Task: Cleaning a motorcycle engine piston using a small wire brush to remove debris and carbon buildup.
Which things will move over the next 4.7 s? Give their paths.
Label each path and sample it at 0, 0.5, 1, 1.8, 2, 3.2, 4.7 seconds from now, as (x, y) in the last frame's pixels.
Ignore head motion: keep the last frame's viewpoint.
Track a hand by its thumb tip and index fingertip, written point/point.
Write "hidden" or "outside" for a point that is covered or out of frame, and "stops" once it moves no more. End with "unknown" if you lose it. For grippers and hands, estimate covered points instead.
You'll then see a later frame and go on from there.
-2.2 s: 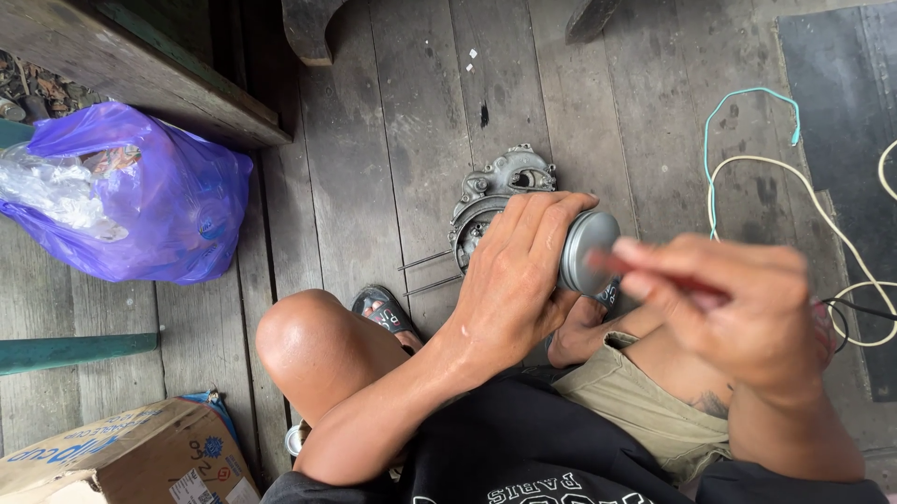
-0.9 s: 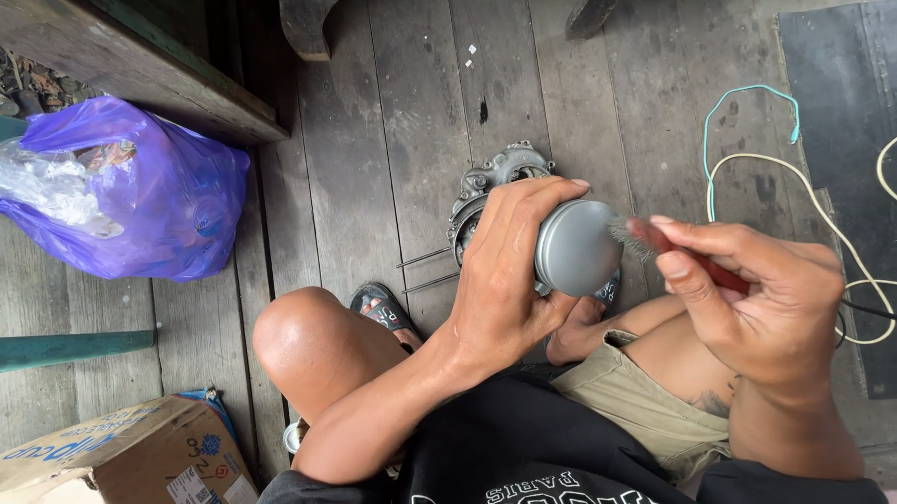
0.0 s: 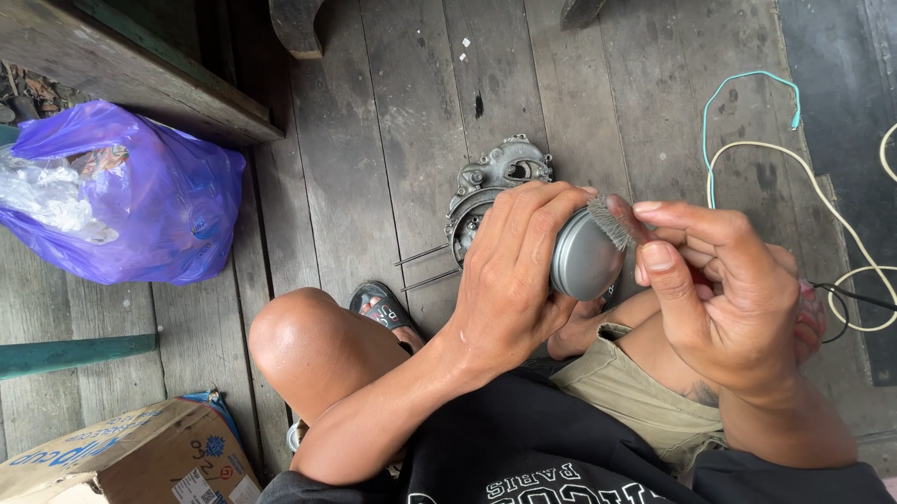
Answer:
silver engine piston: (586, 255) (542, 223) (555, 227) (555, 234) (557, 236) (580, 250) (566, 242)
red-handled wire brush: (638, 235) (663, 236) (629, 275) (655, 251) (631, 283) (660, 246) (656, 250)
left hand: (584, 283)/(587, 198) (562, 247)/(539, 167) (572, 259)/(552, 174) (574, 260)/(551, 177) (575, 261)/(554, 181) (580, 269)/(579, 189) (587, 265)/(564, 186)
right hand: (643, 251)/(658, 214) (646, 241)/(642, 211) (619, 293)/(606, 269) (632, 269)/(627, 261) (616, 297)/(625, 297) (639, 257)/(642, 234) (637, 257)/(636, 237)

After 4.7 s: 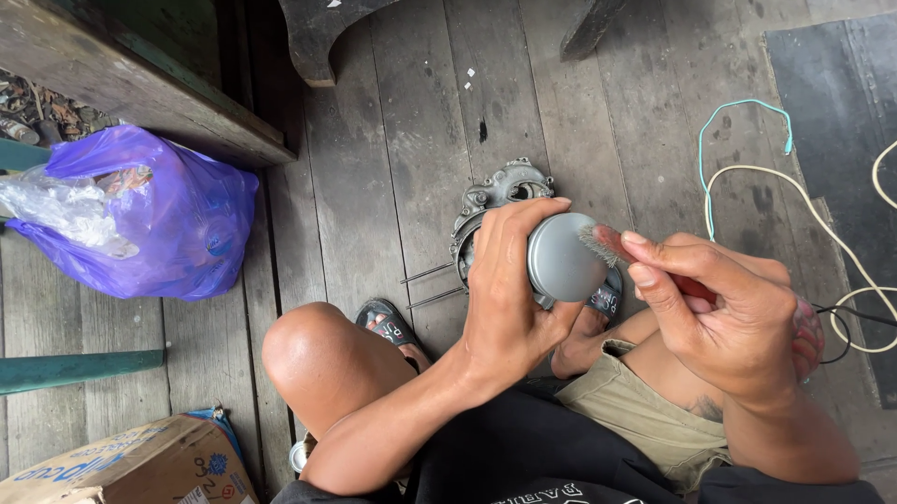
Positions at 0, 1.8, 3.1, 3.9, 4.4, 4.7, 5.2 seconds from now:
silver engine piston: (566, 258) (512, 216) (509, 212) (513, 209) (536, 219) (544, 223) (556, 230)
red-handled wire brush: (652, 266) (837, 478) hidden (707, 387) (775, 283) (764, 274) (752, 274)
left hand: (586, 280)/(563, 206) (536, 251)/(505, 167) (531, 245)/(499, 165) (541, 240)/(504, 163) (556, 255)/(531, 170) (565, 262)/(540, 174) (585, 271)/(557, 180)
right hand: (634, 272)/(633, 253) (867, 432)/(842, 429) outside (867, 443)/(877, 439) (887, 287)/(840, 281) (873, 285)/(812, 276) (841, 324)/(770, 298)

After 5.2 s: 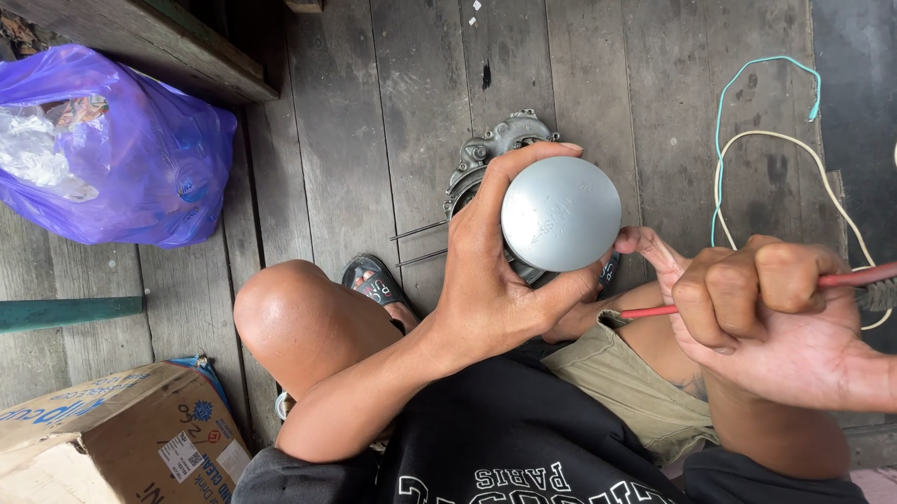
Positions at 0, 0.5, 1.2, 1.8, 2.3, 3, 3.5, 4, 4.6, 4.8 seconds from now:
silver engine piston: (559, 216) (545, 209) (548, 198) (547, 198) (537, 191) (563, 208) (560, 209) (563, 210) stops
red-handled wire brush: (792, 287) (794, 324) (693, 241) (656, 275) (646, 272) (661, 233) (657, 245) (662, 251) (672, 231) (667, 245)
left hand: (589, 264)/(566, 155) (591, 250)/(553, 147) (596, 264)/(582, 178) (596, 261)/(579, 179) (593, 246)/(555, 154) (570, 252)/(565, 157) (563, 254)/(564, 158) (564, 261)/(566, 159) (573, 264)/(572, 163) (572, 263)/(571, 164)
right hand: outside/(802, 309) outside/(787, 344) (718, 267)/(657, 239) (660, 285)/(636, 276) (661, 281)/(644, 262) (645, 250)/(649, 224) (639, 261)/(638, 239) (644, 263)/(644, 245) (655, 253)/(655, 235) (647, 264)/(648, 243)

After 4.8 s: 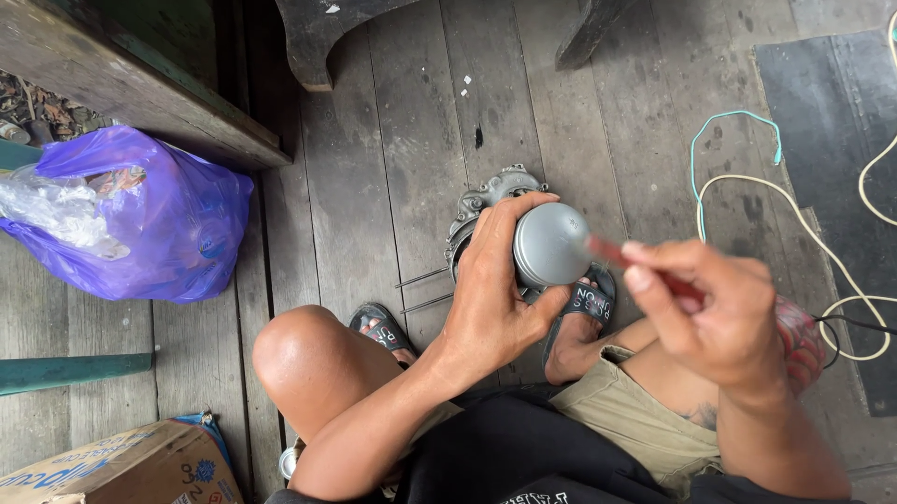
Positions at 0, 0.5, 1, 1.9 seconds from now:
silver engine piston: (551, 245) (553, 245) (566, 263) (563, 260)
red-handled wire brush: (642, 269) (638, 276) (634, 271) (629, 293)
left hand: (560, 287)/(552, 202) (555, 291)/(555, 203) (561, 302)/(569, 220) (559, 299)/(565, 216)

